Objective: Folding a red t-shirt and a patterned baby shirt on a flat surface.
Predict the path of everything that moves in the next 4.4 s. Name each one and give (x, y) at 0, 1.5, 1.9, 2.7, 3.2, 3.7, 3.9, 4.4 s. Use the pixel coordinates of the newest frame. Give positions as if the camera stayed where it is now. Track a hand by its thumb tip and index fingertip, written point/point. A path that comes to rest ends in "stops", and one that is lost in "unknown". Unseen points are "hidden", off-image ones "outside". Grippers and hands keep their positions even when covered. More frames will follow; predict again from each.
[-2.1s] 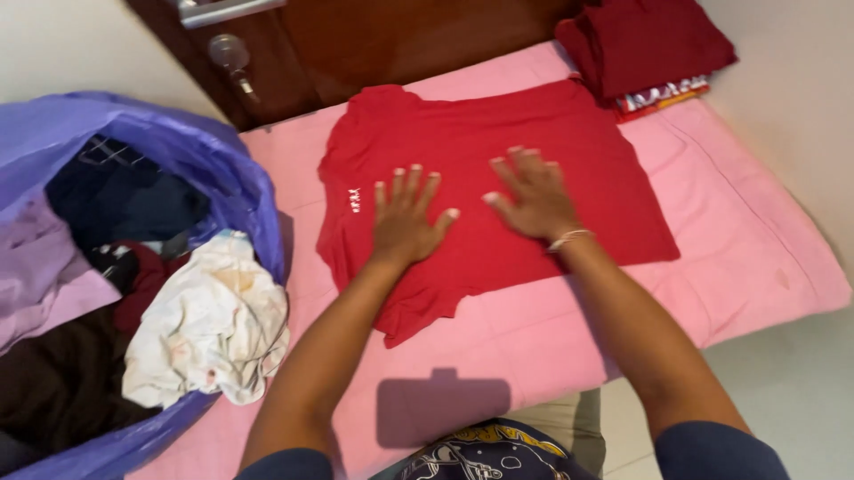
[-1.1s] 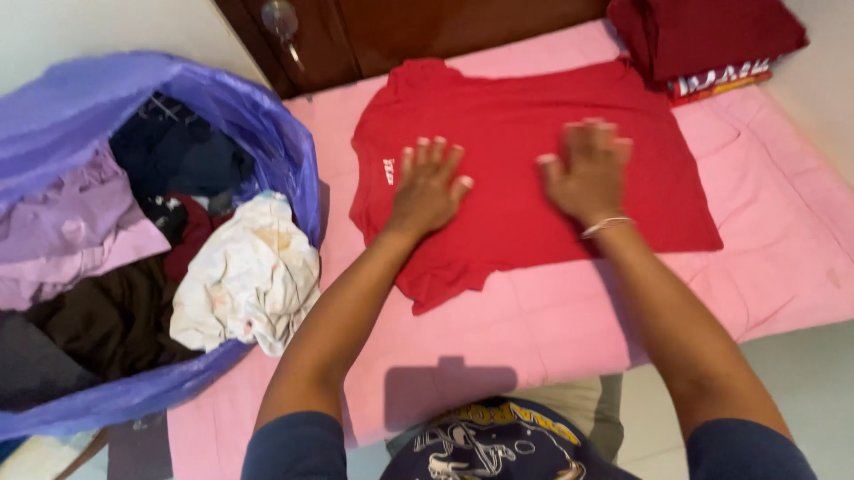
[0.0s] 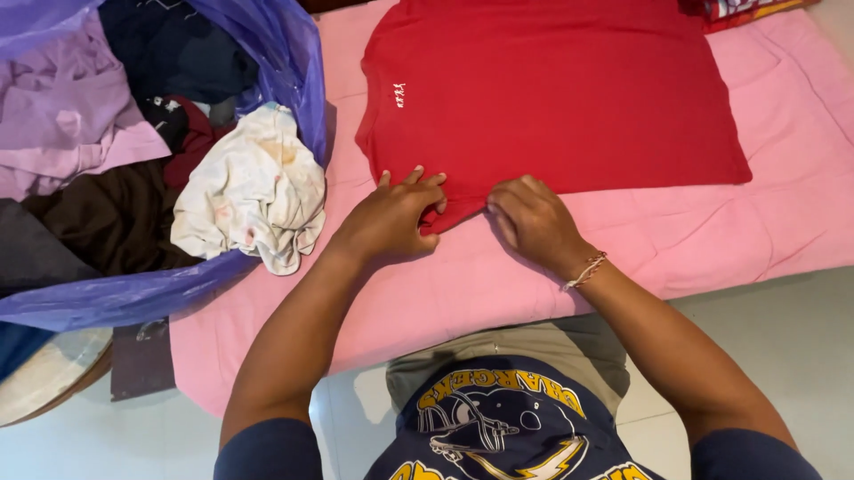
left hand: (429, 241)/(434, 220) (422, 250)/(420, 248) (436, 185)/(442, 153) (463, 179)/(433, 133) (477, 212)/(438, 140) (484, 128)/(457, 91) (417, 141)/(392, 100) (501, 90)/(495, 58)
right hand: (491, 207)/(488, 204) (510, 221)/(505, 218) (460, 184)/(460, 160) (482, 164)/(494, 131) (625, 132)/(658, 86) (500, 133)/(509, 86) (597, 102)/(626, 64) (510, 96)/(515, 64)

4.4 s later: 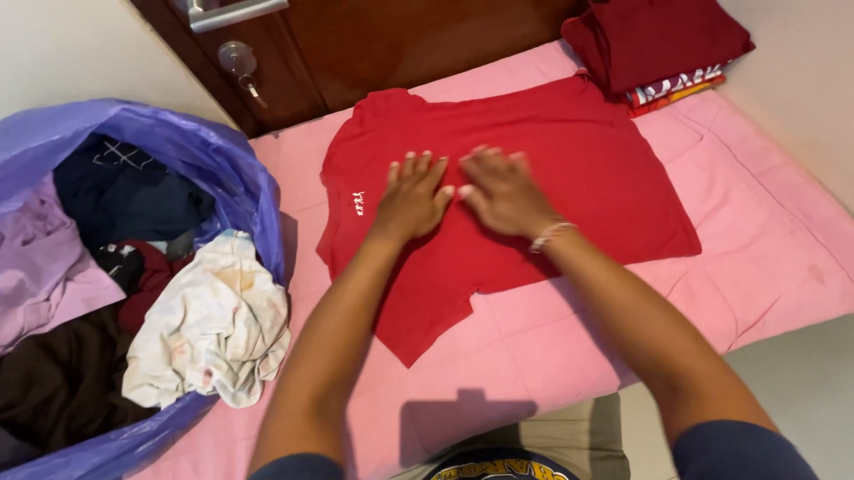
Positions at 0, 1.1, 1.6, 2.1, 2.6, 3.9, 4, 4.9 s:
left hand: (452, 189)/(444, 159) (413, 174)/(391, 143) (406, 170)/(377, 148) (412, 244)/(386, 205) (435, 263)/(410, 222) (382, 97)/(348, 85) (382, 103)/(350, 107) (374, 81)/(366, 62)
right hand: (462, 191)/(463, 163) (553, 105)/(569, 83) (570, 128)/(589, 101) (586, 181)/(610, 146) (516, 232)/(530, 188) (502, 124)/(515, 104) (499, 120)/(510, 100) (408, 92)/(400, 81)

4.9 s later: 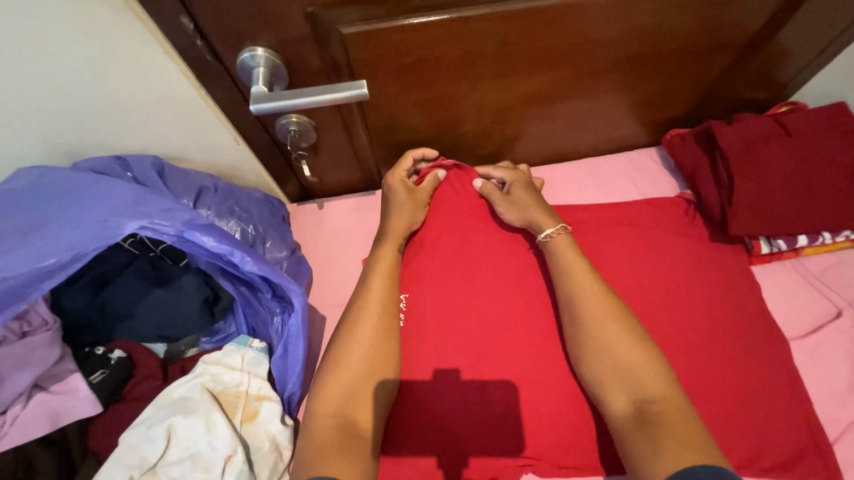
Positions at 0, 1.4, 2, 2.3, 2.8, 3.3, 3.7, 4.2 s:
left hand: (442, 173)/(437, 152) (430, 155)/(436, 150) (429, 165)/(431, 150) (431, 166)/(423, 159) (417, 187)/(416, 194) (421, 175)/(421, 179) (458, 215)/(461, 193) (459, 204)/(436, 179)
right hand: (477, 187)/(469, 172) (499, 187)/(495, 178) (497, 181)/(496, 165) (496, 186)/(496, 172) (496, 187)/(495, 173) (499, 185)/(496, 173) (453, 201)/(446, 192) (449, 224)/(455, 191)

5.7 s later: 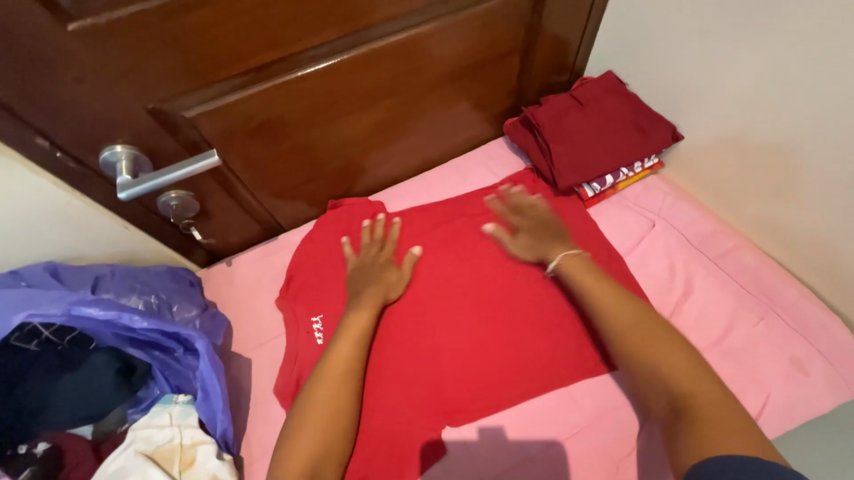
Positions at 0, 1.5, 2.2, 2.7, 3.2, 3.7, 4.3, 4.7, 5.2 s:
red t-shirt: (456, 309) (450, 309) (465, 344) (458, 353) (464, 339) stops
left hand: (418, 248)/(396, 221) (339, 227)/(326, 221) (323, 306)/(315, 300) (360, 395)/(371, 380) (313, 300)/(284, 286) (304, 299)/(292, 282) (428, 337)/(422, 299) stops
right hand: (485, 226)/(484, 196) (524, 179)/(522, 181) (589, 239)/(589, 237) (600, 274)/(593, 264) (571, 229)/(591, 227) (593, 226)/(594, 223) (640, 214)/(633, 211) (603, 264)/(604, 253) (597, 277)/(605, 273)

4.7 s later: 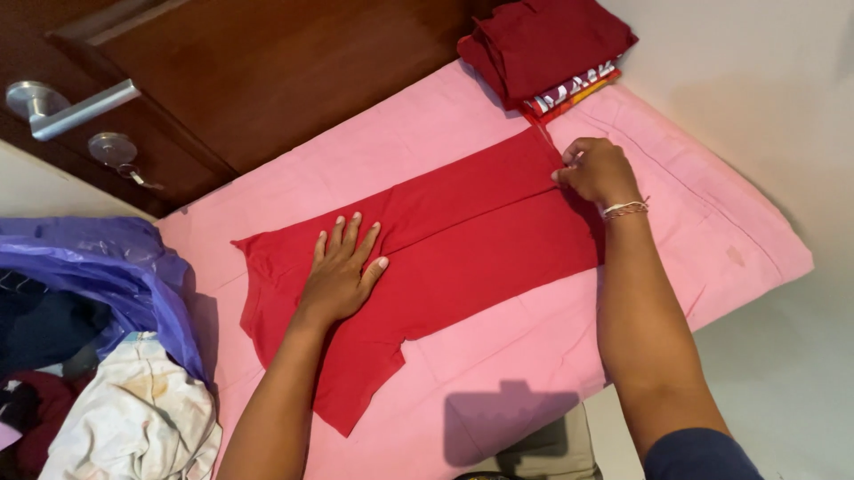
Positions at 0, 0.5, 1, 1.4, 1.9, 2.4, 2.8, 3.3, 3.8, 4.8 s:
left hand: (387, 259)/(379, 227) (388, 261)/(379, 228) (552, 199)/(543, 172) (560, 214)/(560, 169) (560, 215)/(551, 169) (529, 186)/(538, 176) (540, 183)/(543, 175) (524, 185)/(533, 162) (473, 200)/(439, 172) (328, 264)/(310, 237)
right hand: (560, 178)/(561, 167) (553, 191)/(561, 187) (568, 182)/(564, 178) (574, 171)/(575, 169) (568, 183)/(565, 182) (572, 168)/(570, 159) (548, 188)/(541, 171) (552, 138)/(541, 120) (530, 151)/(558, 119) (473, 191)/(507, 158)

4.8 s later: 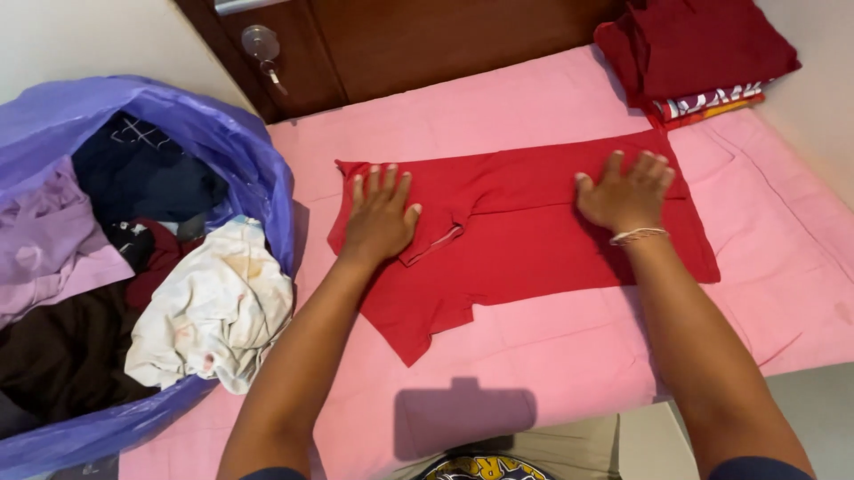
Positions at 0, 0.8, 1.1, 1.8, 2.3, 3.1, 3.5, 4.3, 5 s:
left hand: (422, 205)/(409, 176) (448, 224)/(433, 179) (431, 230)/(387, 171) (375, 178)/(351, 155) (366, 190)/(354, 160) (384, 225)/(392, 218) (393, 205)/(385, 187) (428, 227)/(409, 187) (425, 192)/(409, 162)
right hand: (578, 176)/(617, 154) (450, 210)/(439, 177) (485, 203)/(506, 173) (625, 149)/(664, 140) (585, 156)/(615, 149) (462, 217)/(454, 212) (462, 201)/(462, 185) (459, 221)/(465, 188) (482, 183)/(489, 158)

